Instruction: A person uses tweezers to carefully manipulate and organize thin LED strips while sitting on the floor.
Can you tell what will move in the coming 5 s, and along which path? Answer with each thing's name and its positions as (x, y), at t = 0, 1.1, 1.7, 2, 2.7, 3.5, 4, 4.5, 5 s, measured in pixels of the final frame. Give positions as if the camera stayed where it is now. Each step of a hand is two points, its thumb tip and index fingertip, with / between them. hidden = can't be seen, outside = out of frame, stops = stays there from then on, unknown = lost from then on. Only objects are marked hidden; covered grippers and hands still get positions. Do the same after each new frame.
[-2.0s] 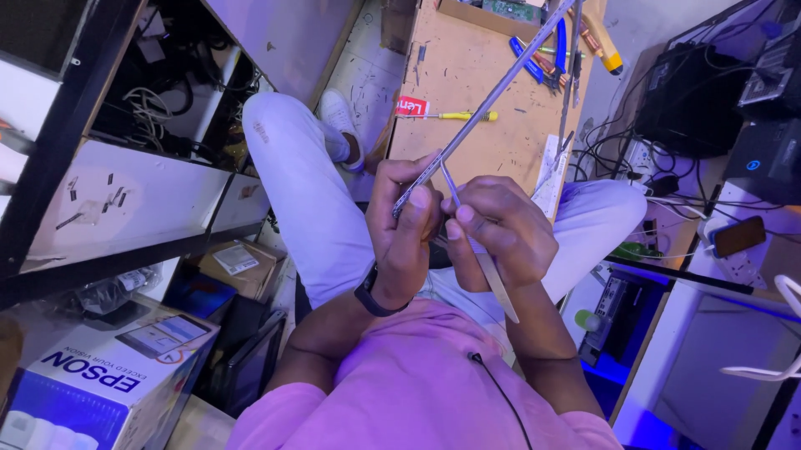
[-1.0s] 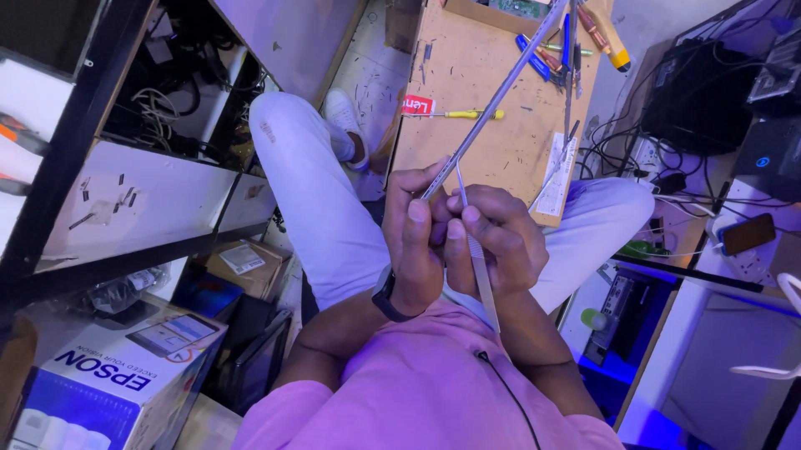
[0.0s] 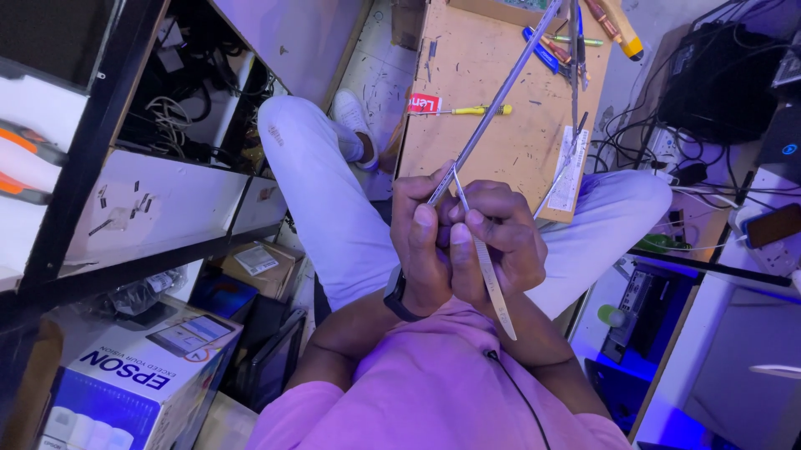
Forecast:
thin grey rectangular metal screen frame: (498, 100) (509, 107) (505, 106) (534, 107) (532, 97) (525, 95) (554, 92) (657, 21) (634, 63)
curved-tip metal tweezers: (481, 252) (493, 261) (494, 256) (497, 243) (576, 206) (778, 46) outside (749, 116) (613, 172)
left hand: (445, 223)/(442, 184) (463, 235)/(445, 200) (438, 220)/(439, 189) (449, 218)/(457, 193) (417, 210)/(447, 187) (396, 188)/(428, 170) (396, 84)/(427, 96) outside outside
right hand: (458, 224)/(461, 219) (470, 236)/(476, 228) (472, 226)/(478, 222) (474, 215)/(484, 217) (572, 194)/(574, 176) (734, 55)/outside (786, 82)/(796, 19) (726, 123)/(737, 90) (614, 156)/(619, 143)

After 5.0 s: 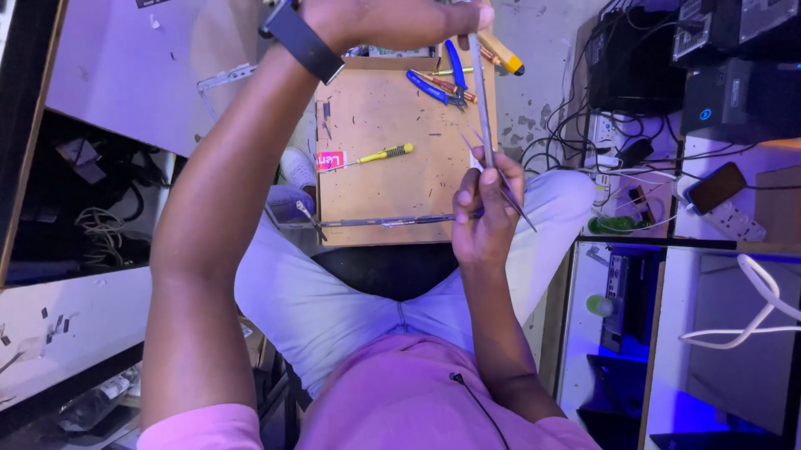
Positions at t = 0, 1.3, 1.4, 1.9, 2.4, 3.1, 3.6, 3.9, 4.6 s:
thin grey rectangular metal screen frame: (481, 94) (511, 156) (509, 154) (507, 154) (511, 159) stops
curved-tip metal tweezers: (503, 188) (560, 218) (567, 224) (545, 242) (532, 257) (527, 262) (523, 262) (521, 261) (514, 256)
left hand: (505, 1)/(496, 17) (478, 231)/(497, 198) (479, 237)/(496, 207) (492, 236)/(495, 206) (494, 236)/(495, 208) (496, 238)/(497, 213) (497, 237)/(495, 224) stops
right hand: (498, 173)/(501, 160) (591, 263)/(558, 218) (604, 273)/(576, 215) (625, 276)/(584, 229) (522, 254)/(539, 262) (517, 255)/(532, 266) (515, 261)/(528, 271) (513, 260)/(526, 265) (504, 252)/(514, 253)

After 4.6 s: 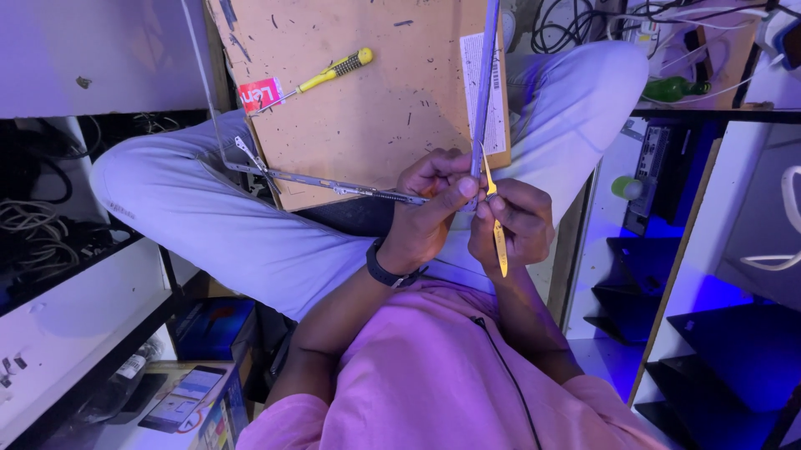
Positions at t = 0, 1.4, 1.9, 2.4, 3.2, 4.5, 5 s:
thin grey rectangular metal screen frame: (486, 69) (493, 85) (492, 84) (492, 88) (499, 87) (473, 86) (472, 78)
curved-tip metal tweezers: (493, 207) (514, 210) (517, 208) (509, 200) (528, 193) (519, 189) (518, 175)
left hand: (468, 184)/(469, 165) (473, 209)/(477, 164) (471, 212)/(472, 182) (475, 217)/(471, 193) (477, 225)/(477, 204) (464, 209)/(461, 193) (466, 205)/(463, 189)
right hand: (479, 205)/(493, 201) (511, 227)/(511, 205) (510, 221)/(513, 206) (500, 209)/(507, 202) (512, 207)/(518, 200) (495, 188)/(501, 181) (500, 179)/(506, 172)

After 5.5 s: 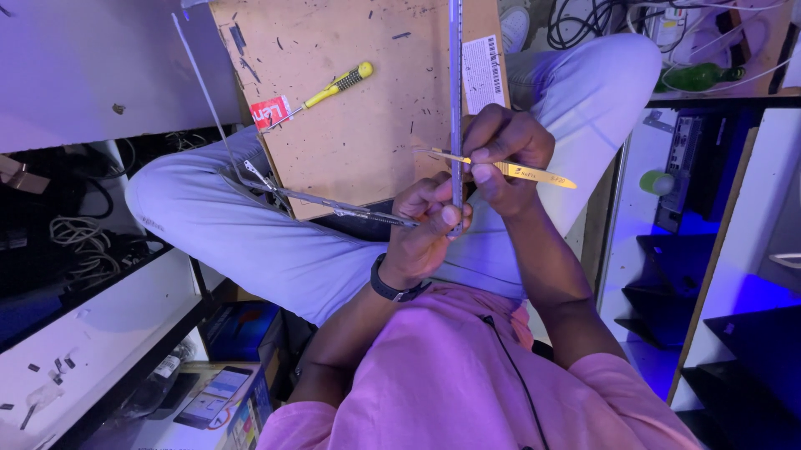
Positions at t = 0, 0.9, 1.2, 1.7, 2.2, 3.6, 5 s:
thin grey rectangular metal screen frame: (456, 90) (454, 85) (461, 82) (461, 83) (451, 79) (450, 74) (472, 82)
curved-tip metal tweezers: (503, 167) (501, 118) (512, 81) (538, 138) (536, 194) (509, 223) (521, 213)
left hand: (453, 212)/(451, 197) (452, 222)/(445, 205) (453, 219)/(449, 197) (452, 216)/(454, 176) (447, 208)/(448, 161) (455, 193)/(452, 158) (464, 215)/(461, 191)
right hand: (471, 166)/(480, 160) (474, 121)/(487, 104) (490, 77)/(504, 61) (513, 139)/(522, 118) (501, 185)/(515, 170) (479, 202)/(490, 202) (498, 204)/(508, 199)

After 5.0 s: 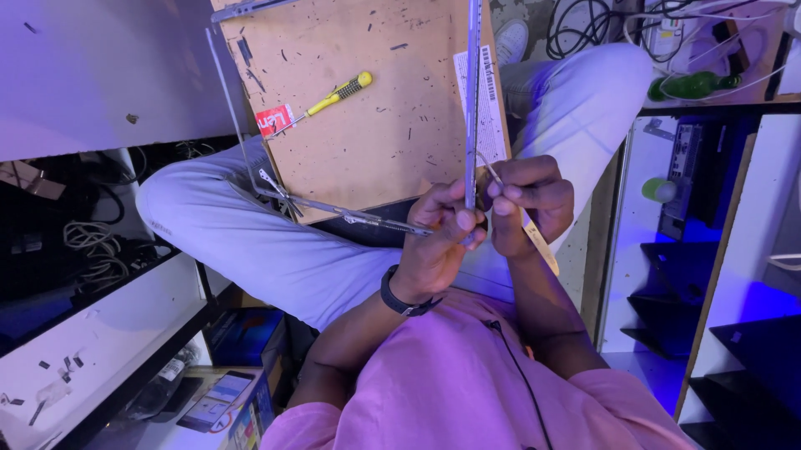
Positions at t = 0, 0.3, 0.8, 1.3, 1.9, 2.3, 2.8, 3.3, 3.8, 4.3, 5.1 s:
curved-tip metal tweezers: (521, 215) (521, 232) (517, 234) (517, 237) (515, 237) (514, 235) (520, 240) (514, 237) stops
right hand: (499, 207)/(508, 201) (499, 221)/(510, 217) (493, 220)/(506, 220) (495, 221)/(510, 222) (493, 217)/(510, 221) (494, 215)/(510, 217) (495, 225)/(516, 225) (494, 218)/(513, 221) (495, 225)/(518, 229) (493, 221)/(513, 225) (495, 213)/(512, 217)

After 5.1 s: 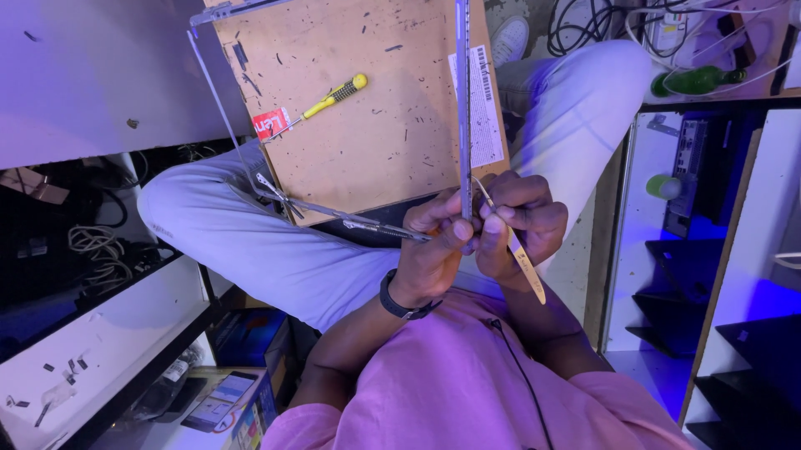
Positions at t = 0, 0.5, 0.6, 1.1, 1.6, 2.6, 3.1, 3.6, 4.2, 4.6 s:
thin grey rectangular metal screen frame: (464, 95) (462, 94) (468, 97) (478, 96) (487, 98) (487, 98) (483, 94) (485, 95) (493, 98) (487, 102)
curved-tip metal tweezers: (511, 238) (508, 236) (510, 232) (526, 202) (535, 172) (531, 193) (525, 223) (532, 183) (534, 183) (530, 229)
right hand: (491, 214)/(508, 218) (491, 209)/(507, 211) (494, 202)/(509, 206) (508, 169)/(525, 172) (520, 129)/(535, 138) (514, 166)/(531, 169) (510, 195)/(525, 201) (516, 146)/(531, 150) (516, 152)/(532, 157) (509, 193)/(526, 197)

